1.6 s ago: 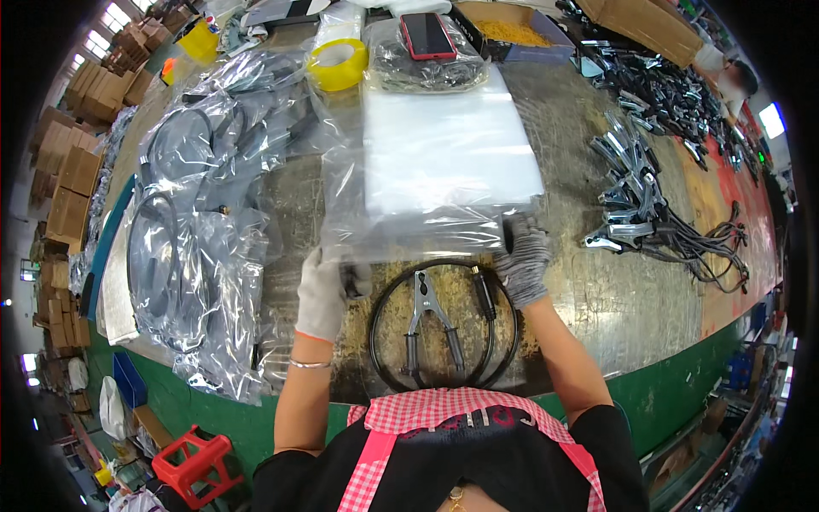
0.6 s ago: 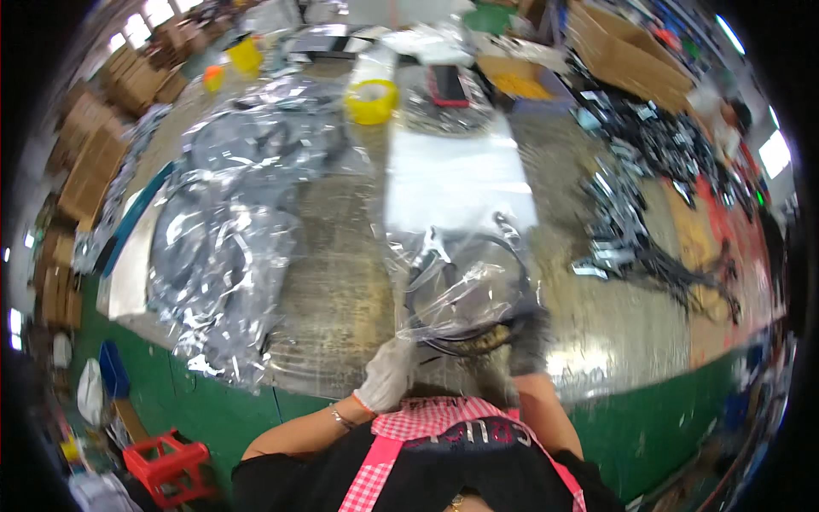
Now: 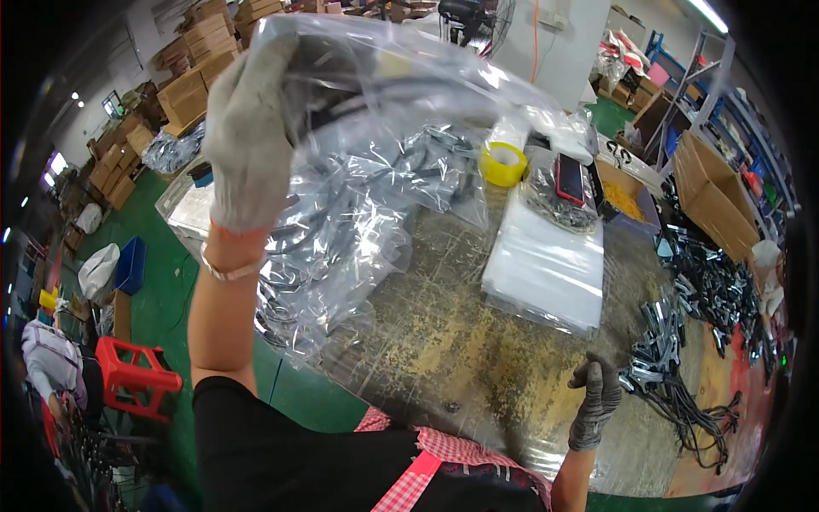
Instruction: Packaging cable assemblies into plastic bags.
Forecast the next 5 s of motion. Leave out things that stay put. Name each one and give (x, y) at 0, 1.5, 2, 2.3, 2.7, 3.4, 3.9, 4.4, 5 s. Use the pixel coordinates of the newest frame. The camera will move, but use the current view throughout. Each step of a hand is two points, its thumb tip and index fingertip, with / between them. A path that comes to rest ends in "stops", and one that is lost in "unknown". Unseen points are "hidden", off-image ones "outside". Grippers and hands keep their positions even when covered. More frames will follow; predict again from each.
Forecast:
black cable with metal clamp: (384, 96) (313, 161) stops
clear plastic bag: (403, 83) (324, 169) stops
black cable with metal clamp: hidden (621, 404) (565, 299) (529, 369) (502, 386) (496, 404) (502, 399) (506, 397) (489, 397)
clear plastic bag: hidden hidden hidden hidden hidden hidden (547, 275) (539, 292) (531, 300)
left hand: (284, 33)/(332, 40) (597, 390)/(603, 370) (455, 243)/(470, 254) (541, 339)/(531, 356) (474, 427)/(457, 413) (498, 395)/(515, 367) (502, 402)/(520, 375) (506, 379)/(515, 352) (492, 305)/(492, 288)
right hand: (596, 366)/(590, 355) (578, 390)/(578, 391) (619, 424)/(617, 423) (580, 341)/(582, 334) (556, 352)/(547, 348) (523, 339)/(533, 314) (524, 317)/(530, 292) (527, 322)/(533, 319) (525, 331)/(535, 325)

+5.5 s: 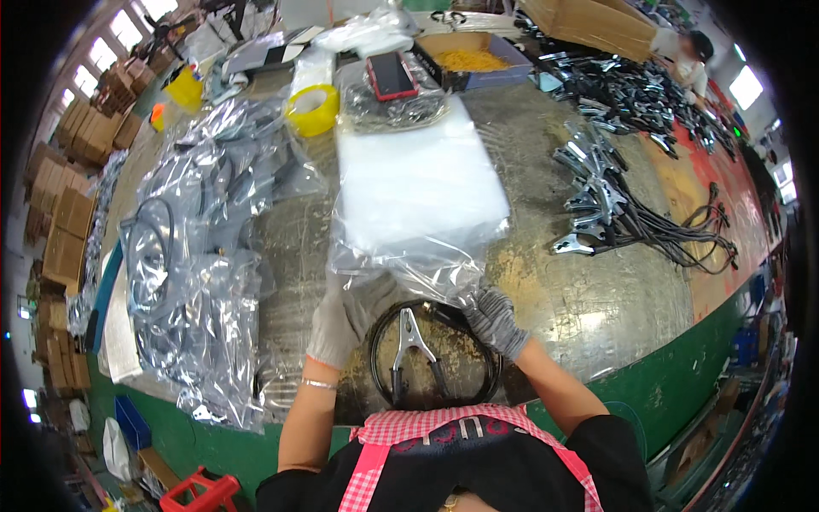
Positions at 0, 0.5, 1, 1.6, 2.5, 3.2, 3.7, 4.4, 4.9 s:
black cable with metal clamp: (433, 355) (434, 340) (431, 349) (430, 314) hidden hidden hidden (171, 205) (171, 205)
clear plastic bag: (412, 237) (422, 288) (421, 281) (452, 289) hidden hidden hidden (176, 205) (176, 205)
black cable with metal clamp: hidden hidden hidden hidden hidden (689, 216) (632, 284) (427, 301) (443, 353)
left hand: (336, 268)/(368, 261) (379, 341)/(378, 327) (358, 350)/(366, 343) (324, 343)/(312, 309) (264, 255)/(265, 247) (435, 328)/(435, 313) (508, 304)/(542, 277) (435, 360)/(429, 328) (439, 412)/(411, 404)
right hand: (459, 298)/(461, 292) (493, 322)/(481, 326) (499, 320)/(479, 325) (587, 287)/(561, 268) (629, 235)/(628, 229) (664, 195)/(667, 193) (526, 319)/(528, 309) (444, 360)/(429, 341) (505, 270)/(483, 276)

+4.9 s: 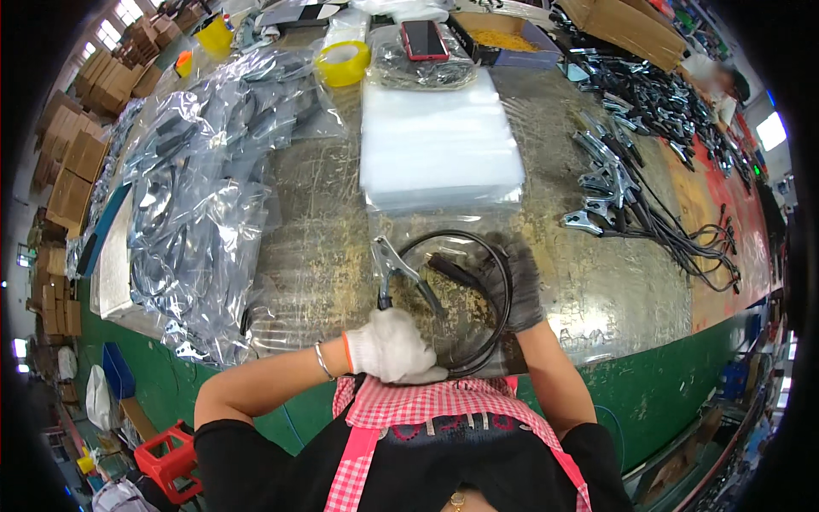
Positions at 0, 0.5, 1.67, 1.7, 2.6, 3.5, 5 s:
black cable with metal clamp: (445, 301) (428, 311) (428, 303) (428, 303) (432, 316) (421, 311) (441, 282)
clear plastic bag: hidden hidden (442, 168) (439, 167) (429, 237) (420, 253) (439, 274)
left hand: (431, 372)/(403, 358) (414, 278)/(411, 253) (402, 237)/(396, 223) (395, 225)/(390, 212) (372, 289)/(375, 269) (380, 237)/(364, 213) (365, 309)/(357, 316)
right hand: (515, 232)/(491, 236) (457, 270)/(456, 251) (436, 221)/(444, 216) (433, 223)/(443, 219) (506, 261)/(483, 270) (486, 309)/(466, 334) (514, 311)/(505, 313)

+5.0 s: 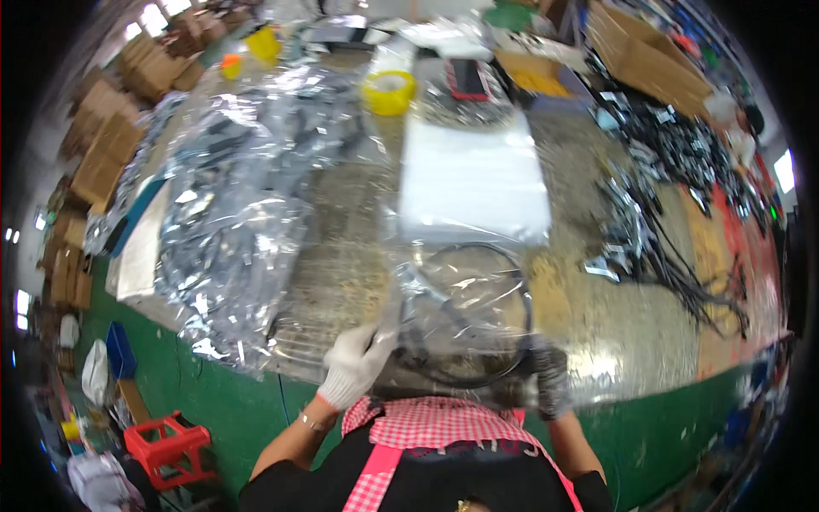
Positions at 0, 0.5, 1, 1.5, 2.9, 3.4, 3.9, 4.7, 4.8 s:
black cable with metal clamp: (463, 315) (426, 188) (262, 104) stops
clear plastic bag: (461, 307) (430, 158) (266, 100) stops
black cable with metal clamp: hidden hidden hidden hidden (545, 158) (529, 288) (477, 329) (488, 324) (486, 325)
left hand: (392, 332)/(383, 338) (259, 108)/(272, 113) (226, 160)/(209, 142) (230, 122)/(213, 111) (292, 148)/(299, 161) (456, 275)/(447, 275) (433, 376)/(428, 364) (461, 319)/(466, 284) (461, 321)/(464, 287)
right hand: (530, 349)/(521, 349) (577, 81)/(524, 91) (545, 285)/(545, 275) (599, 296)/(606, 287) (653, 289)/(651, 289) (594, 230)/(563, 246) (504, 281)/(505, 271) (480, 265)/(472, 242) (485, 278)/(476, 258)

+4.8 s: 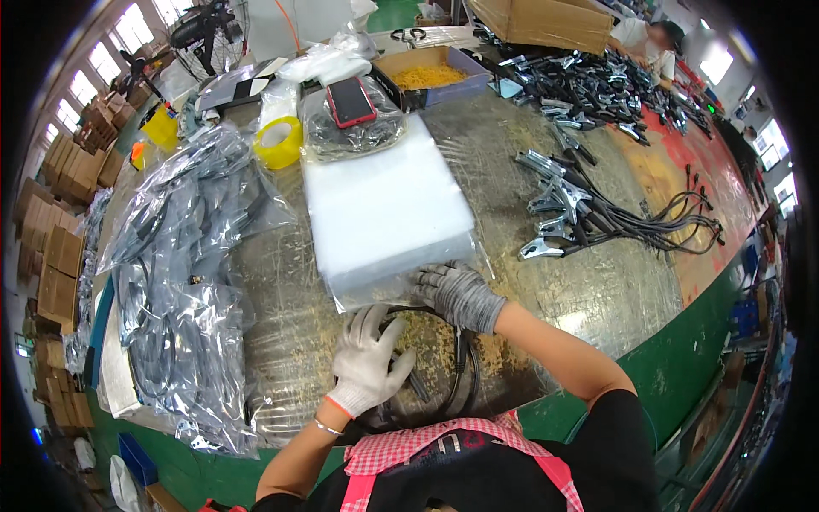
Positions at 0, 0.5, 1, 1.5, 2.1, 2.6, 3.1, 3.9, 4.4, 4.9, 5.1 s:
black cable with metal clamp: (422, 365) (408, 368) (408, 368) (408, 368) (408, 368) (401, 379) (416, 373) (402, 369) (405, 363) (340, 387) (92, 323)
clear plastic bag: (397, 237) (388, 233) (378, 243) (381, 218) (381, 260) (395, 317) (392, 312) (381, 304) (404, 339) (330, 362) (96, 301)
left hand: (410, 354)/(401, 321) (385, 297)/(362, 279) (350, 288)/(341, 284) (336, 276)/(327, 266) (326, 306)/(333, 290) (350, 373)/(354, 368) (364, 384)/(374, 391) (350, 377)/(365, 379) (356, 398)/(357, 391) (228, 341)/(226, 311) (82, 381)/(70, 361)
right hand: (425, 297)/(410, 280) (401, 266)/(407, 264) (388, 286)/(394, 278) (394, 287)/(392, 274) (445, 301)/(449, 290) (479, 326)/(453, 336) (475, 295)/(458, 312) (467, 302)/(449, 311) (484, 356)/(473, 366) (490, 222)/(465, 257) (292, 181)/(265, 177)

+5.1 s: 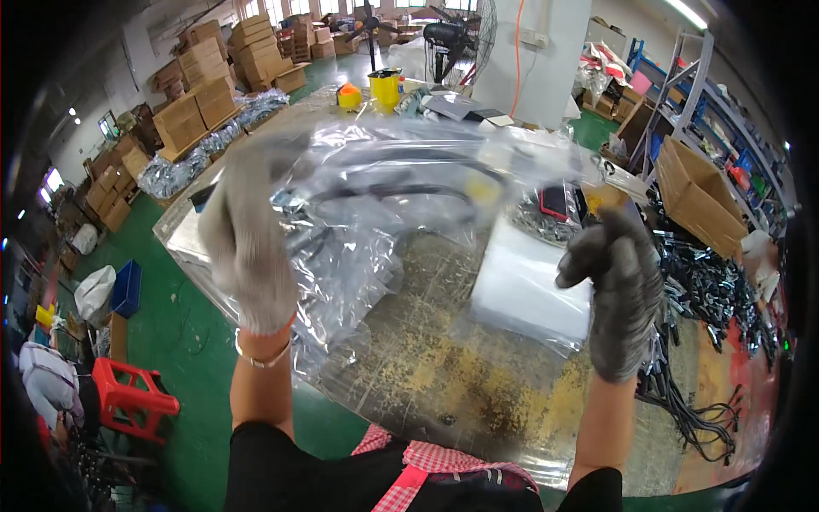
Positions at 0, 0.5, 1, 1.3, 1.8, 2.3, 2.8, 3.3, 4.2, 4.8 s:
black cable with metal clamp: (397, 179) (361, 204) stops
clear plastic bag: (416, 173) (364, 213) stops
black cable with metal clamp: hidden hidden (676, 401) (675, 385) (699, 363) (573, 288) (534, 347) (489, 403) (492, 406) (501, 413)
left hand: (274, 194)/(281, 169) (339, 253)/(331, 209) (352, 254)/(351, 217) (415, 281)/(411, 263) (481, 303)/(490, 282) (416, 242)/(416, 247) (509, 344)/(510, 337) (460, 449)/(462, 435) (474, 382)/(491, 355) (479, 397)/(497, 370)
right hand: (619, 247)/(585, 228) (554, 391)/(551, 390) (661, 387)/(666, 386) (664, 365)/(667, 363) (674, 333)/(674, 325) (653, 391)/(651, 383) (592, 342)/(584, 341) (542, 383)/(544, 380) (521, 363)/(530, 355) (536, 339)/(540, 335)

